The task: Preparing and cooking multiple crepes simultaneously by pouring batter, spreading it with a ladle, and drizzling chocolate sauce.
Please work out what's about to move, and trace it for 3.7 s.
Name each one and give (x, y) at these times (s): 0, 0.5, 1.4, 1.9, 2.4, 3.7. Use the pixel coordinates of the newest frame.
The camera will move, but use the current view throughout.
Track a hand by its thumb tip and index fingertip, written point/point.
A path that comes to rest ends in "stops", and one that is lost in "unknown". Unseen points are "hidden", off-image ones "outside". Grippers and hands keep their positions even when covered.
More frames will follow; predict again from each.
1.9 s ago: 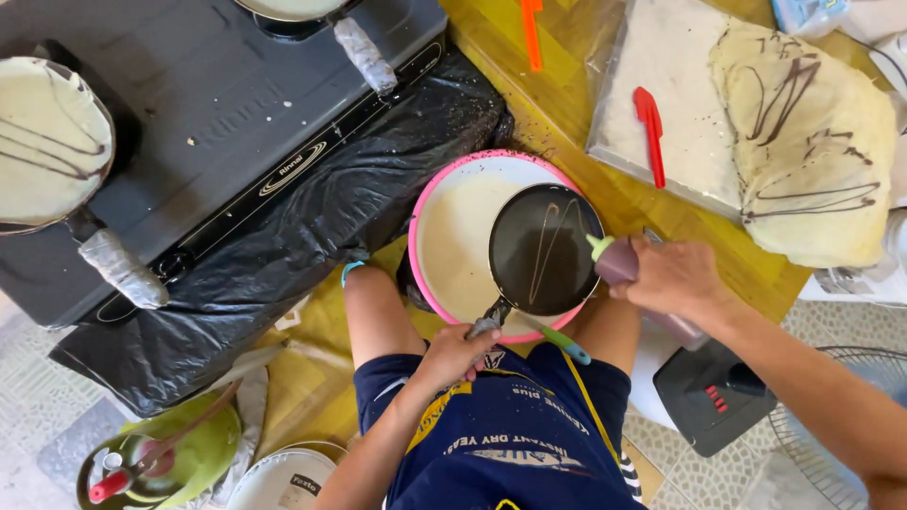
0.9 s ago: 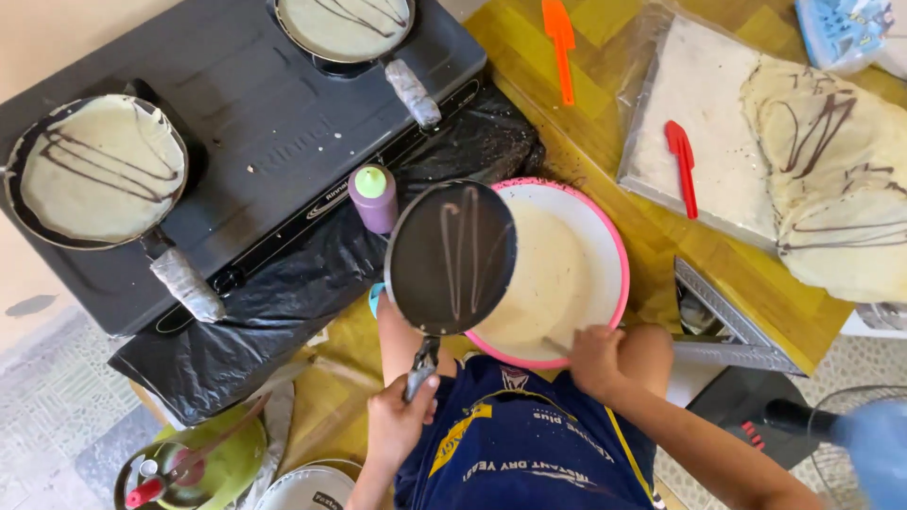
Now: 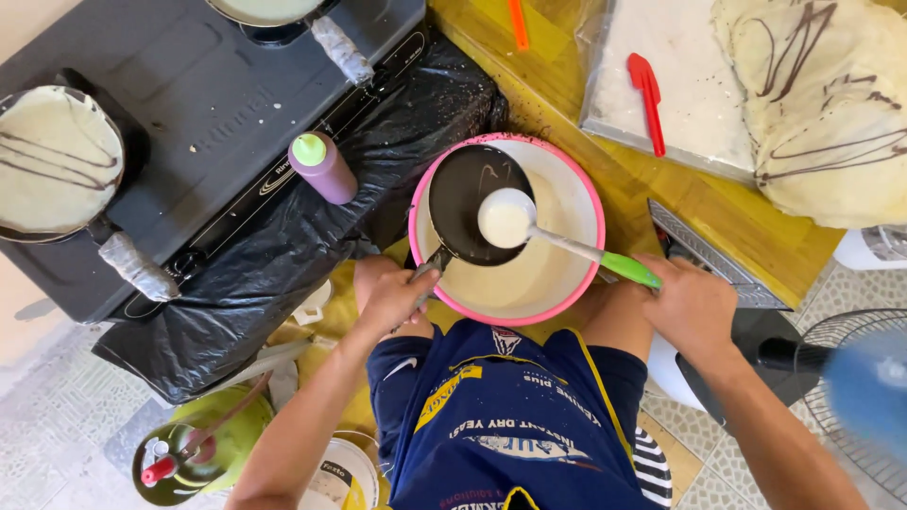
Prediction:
small black frying pan with wrapped handle: (479, 203) (445, 176) (530, 217) (540, 202) (495, 184) (493, 206)
ladle with green handle: (570, 246) (552, 186) (580, 212) (603, 209) (602, 232) hidden
left hand: (436, 275)/(426, 296) (420, 259)/(423, 287) (487, 271)/(474, 291) (484, 288)/(480, 307) (455, 274)/(449, 297) (444, 288)/(435, 272)
right hand: (641, 288)/(637, 259) (622, 247)/(616, 214) (622, 270)/(629, 245) (645, 273)/(657, 248) (641, 291)/(653, 272) (299, 285)/(295, 266)

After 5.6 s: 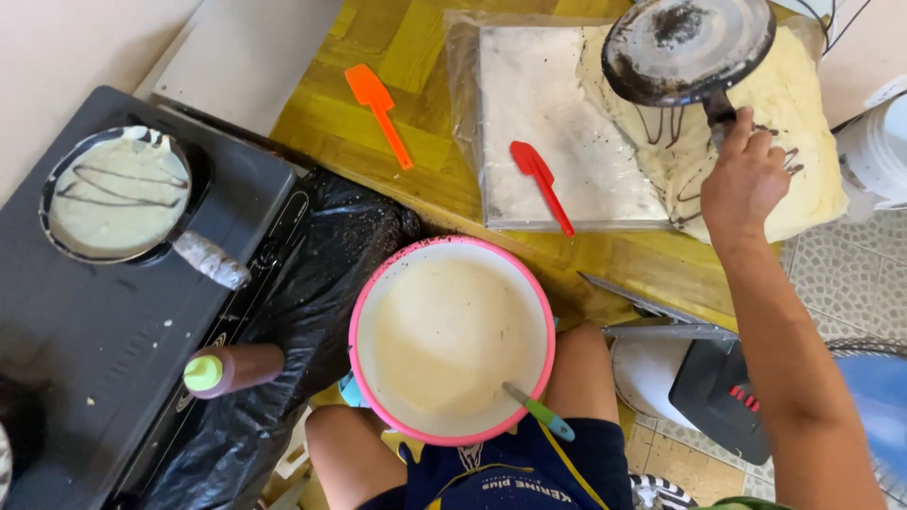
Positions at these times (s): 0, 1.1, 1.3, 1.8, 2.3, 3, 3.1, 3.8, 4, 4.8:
small black frying pan with wrapped handle: (689, 47) (198, 457) (377, 389) (496, 372) (358, 359) outside outside (404, 358) (413, 349) (363, 335)
purple squeeze bottle with green nozzle: (235, 368) (311, 351) (471, 409) (612, 402) (460, 409) (217, 405) (209, 402) (214, 389) stops
ladle with green handle: (531, 407) (531, 407) (531, 407) (531, 407) (531, 407) (531, 407) (531, 407) (531, 373) (555, 360) (459, 344)
left hand: (250, 480)/(236, 464) outside (383, 509)/outside (472, 475)/(471, 492) (372, 495)/outside outside outside (387, 475)/(374, 496) (385, 460)/(358, 473) (351, 440)/(367, 461)
right hand: (733, 166)/(750, 109) (296, 364)/(313, 310) (422, 441)/(439, 365) (569, 428)/(591, 371) (411, 437)/(426, 366) (195, 447)/(204, 372) (192, 451)/(201, 378) (572, 381)/(570, 380) (619, 376)/(621, 363) (544, 380)/(525, 359)

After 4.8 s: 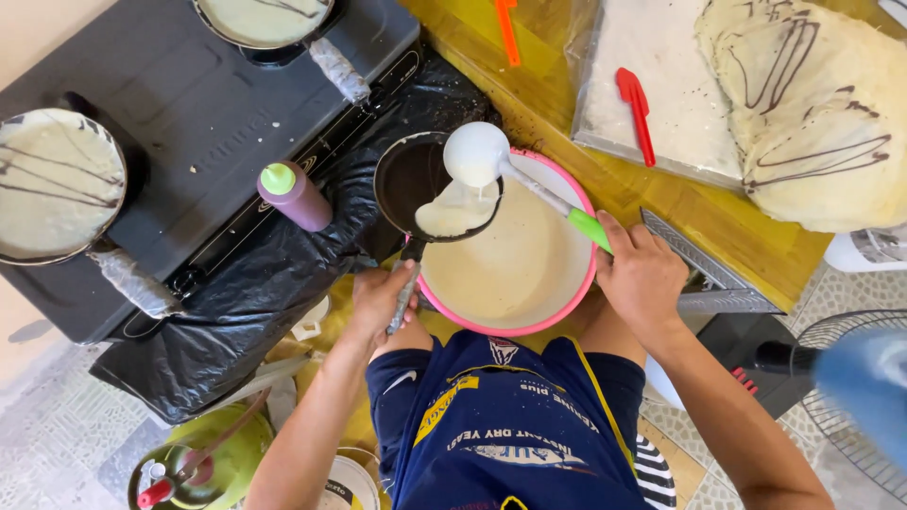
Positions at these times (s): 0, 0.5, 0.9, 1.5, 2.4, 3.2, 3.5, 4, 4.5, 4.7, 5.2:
small black frying pan with wrapped handle: (438, 187) (475, 168) (516, 218) (528, 216) (495, 215) (367, 39) outside (273, 10) stops
small black frying pan with wrapped handle: (264, 14) (264, 14) (264, 14) (264, 14) (264, 14) outside (596, 24) (866, 52) (842, 2) outside (141, 245)
ladle with green handle: (543, 193) (543, 224) (561, 217) (594, 212) (549, 309) (569, 317) stops
left hand: (413, 262)/(418, 289) (469, 266)/(479, 287) (482, 274)/(472, 297) (473, 302)/(467, 317) (431, 291)/(423, 292) (382, 158)/(391, 177) (309, 68)/(329, 85) (285, 99)/(325, 128) (447, 240)/(462, 244) (563, 224)/(535, 187) (271, 366)/(262, 382)
right hand: (607, 245)/(601, 216) (609, 274)/(598, 247) (607, 274)/(611, 246) (629, 272)/(638, 253) (565, 336)/(568, 309) (421, 17)/(401, 32) (664, 164)/(635, 159) (817, 199)/(851, 170) (811, 153)/(847, 110) (658, 153)/(626, 172) (303, 223)/(322, 147)

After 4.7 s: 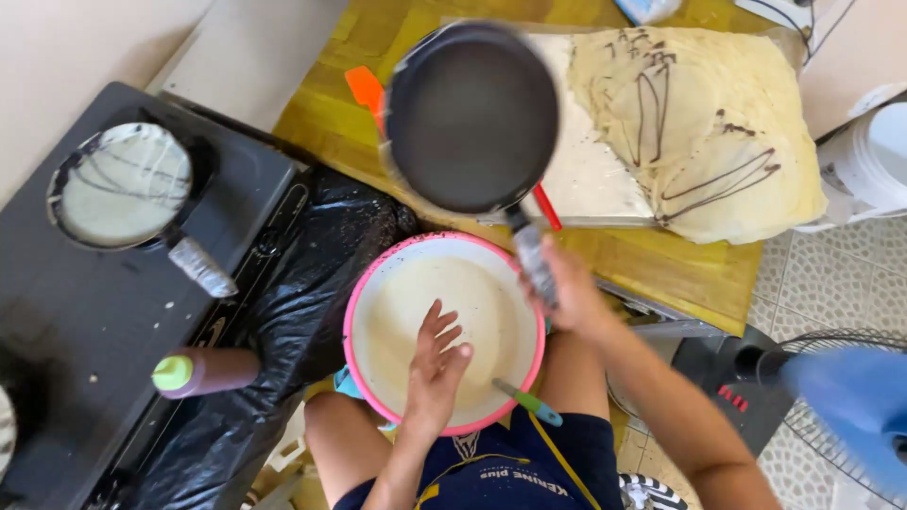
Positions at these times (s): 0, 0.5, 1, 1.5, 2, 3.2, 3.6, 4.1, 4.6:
small black frying pan with wrapped handle: (471, 118) outside (222, 427) (463, 376) (360, 347) (404, 349) (397, 339) (346, 330) (373, 280)
purple squeeze bottle with green nozzle: (207, 371) (204, 376) (353, 339) (571, 421) (495, 325) (235, 353) stops
ladle with green handle: (524, 398) (524, 398) (524, 398) (524, 398) (524, 398) (540, 348) (497, 356) (445, 311) (452, 347)
left hand: (462, 351)/(433, 308) outside outside (448, 458)/(447, 468) (370, 458)/(377, 474) (381, 433)/(356, 446) (377, 413)/(375, 429) (339, 405)/(355, 427) (400, 375)/(419, 385)
right hand: (544, 242)/(522, 264) (217, 398)/(218, 317) (350, 347)/(357, 290) (525, 433)/(542, 379) (457, 318)/(486, 278) (592, 348)/(593, 348) (576, 378)/(567, 348) (528, 341)/(512, 316) (540, 378)/(520, 357)

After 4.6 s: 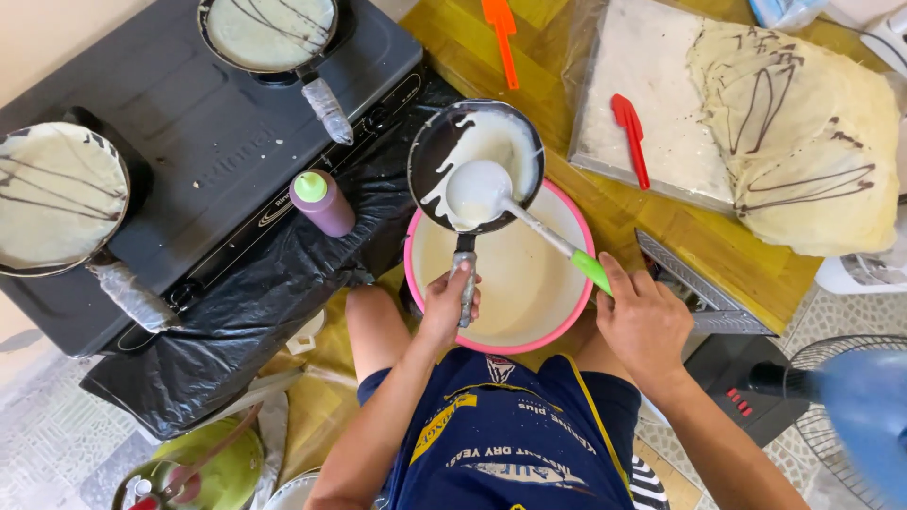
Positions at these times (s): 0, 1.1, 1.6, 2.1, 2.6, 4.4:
small black frying pan with wrapped handle: (54, 198) (54, 198) (54, 198) (54, 198) (40, 189) (807, 89)
small black frying pan with wrapped handle: (475, 166) (513, 231) (492, 249) (475, 236) (390, 171) hidden
ladle with green handle: (546, 232) (599, 235) (545, 326) (520, 335) hidden (566, 336)
left hand: (467, 265)/(478, 281) (460, 311)/(444, 315) (418, 321)/(416, 316) (433, 313)/(414, 315) (376, 308)/(381, 310) (288, 305)/(280, 317)
right hand: (609, 288)/(601, 260) (630, 291)/(638, 273) (560, 339)/(568, 336) (504, 336)/(507, 311) (61, 275)/(76, 288) (821, 195)/(852, 144)

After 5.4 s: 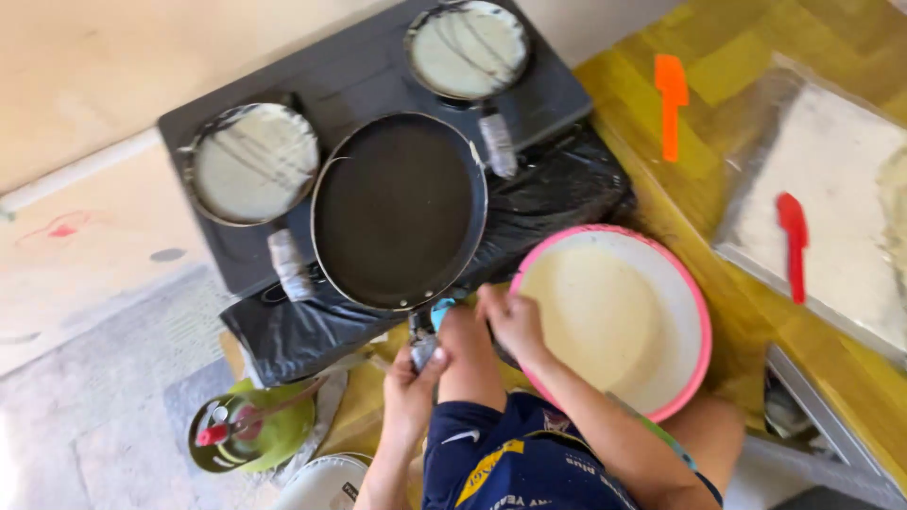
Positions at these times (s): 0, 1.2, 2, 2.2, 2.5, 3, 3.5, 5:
small black frying pan with wrapped handle: (398, 213) (642, 325) (432, 221) (524, 264) (565, 292) (584, 284) (566, 255) (652, 315)
purple squeeze bottle with green nozzle: hidden (748, 444) (502, 252) (458, 218) stops
ladle with green handle: (663, 436) (663, 436) (627, 411) (618, 405) (664, 382) (707, 377) (700, 305) (754, 346)
left hand: (443, 354)/(436, 361) (578, 402)/(563, 412) (433, 360)/(418, 372) (478, 370)/(459, 385) (509, 360)/(482, 371) (528, 343)/(504, 355) (532, 318)/(520, 344) (583, 388)/(571, 403)
right hand: (483, 289)/(479, 319) (694, 446)/(724, 404) (488, 281)/(507, 247) (639, 417)/(646, 410) (694, 406)/(692, 408) (774, 437)/(762, 406) (753, 374)/(746, 345) (755, 416)/(780, 389)

